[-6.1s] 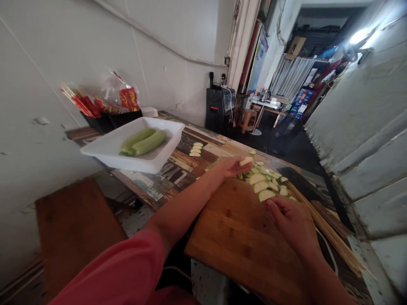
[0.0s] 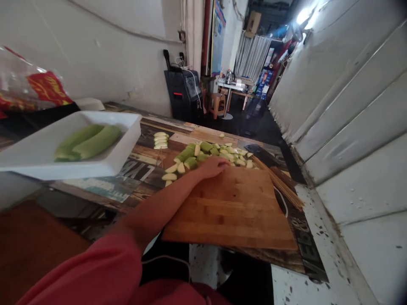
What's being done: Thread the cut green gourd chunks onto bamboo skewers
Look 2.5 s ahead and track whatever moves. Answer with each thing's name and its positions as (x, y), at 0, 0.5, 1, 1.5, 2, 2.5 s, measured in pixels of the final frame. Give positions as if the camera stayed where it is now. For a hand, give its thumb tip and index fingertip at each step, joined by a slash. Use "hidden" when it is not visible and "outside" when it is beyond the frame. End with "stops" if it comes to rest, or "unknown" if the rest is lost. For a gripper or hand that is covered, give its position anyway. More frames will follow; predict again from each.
thin bamboo skewer: hidden hidden hidden hidden (271, 167) (244, 181)
left hand: (224, 166)/(230, 167) (224, 166)/(229, 167) (238, 163)/(240, 162) (238, 163)/(242, 161) (230, 153)/(229, 151) (228, 148)/(225, 148)

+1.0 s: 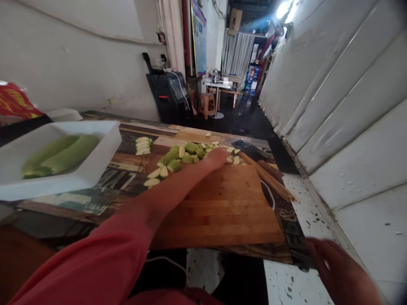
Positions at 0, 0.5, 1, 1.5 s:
thin bamboo skewer: hidden hidden (256, 161) (230, 178)
left hand: (225, 160)/(228, 159) (225, 160)/(229, 157) (216, 151)/(214, 149) (213, 146)/(210, 146)
right hand: (304, 238)/(301, 230) (270, 181)/(271, 186) (260, 168)/(258, 174) (232, 182)/(224, 180)

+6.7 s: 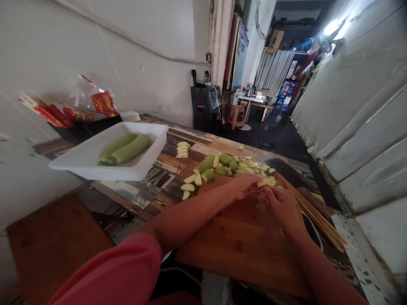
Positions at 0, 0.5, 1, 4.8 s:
thin bamboo skewer: (272, 206) (277, 204) (281, 202) (262, 201)
pale green gourd slice: (264, 182) (270, 181) (276, 179) (256, 181)
left hand: (264, 181)/(263, 180) (249, 177)/(251, 173) (249, 170)/(249, 169) (252, 161)/(245, 162)

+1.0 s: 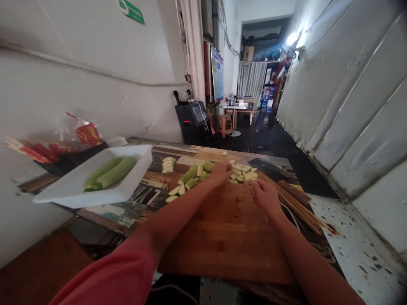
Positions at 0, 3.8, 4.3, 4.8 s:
thin bamboo skewer: (258, 197) (241, 199) (244, 195) hidden
pale green gourd slice: (251, 176) (234, 181) (237, 180) hidden
left hand: (232, 173)/(232, 171) (230, 163)/(224, 165) unknown
right hand: (250, 181)/(247, 187) (232, 187)/(234, 192) (237, 186)/(236, 191) unknown

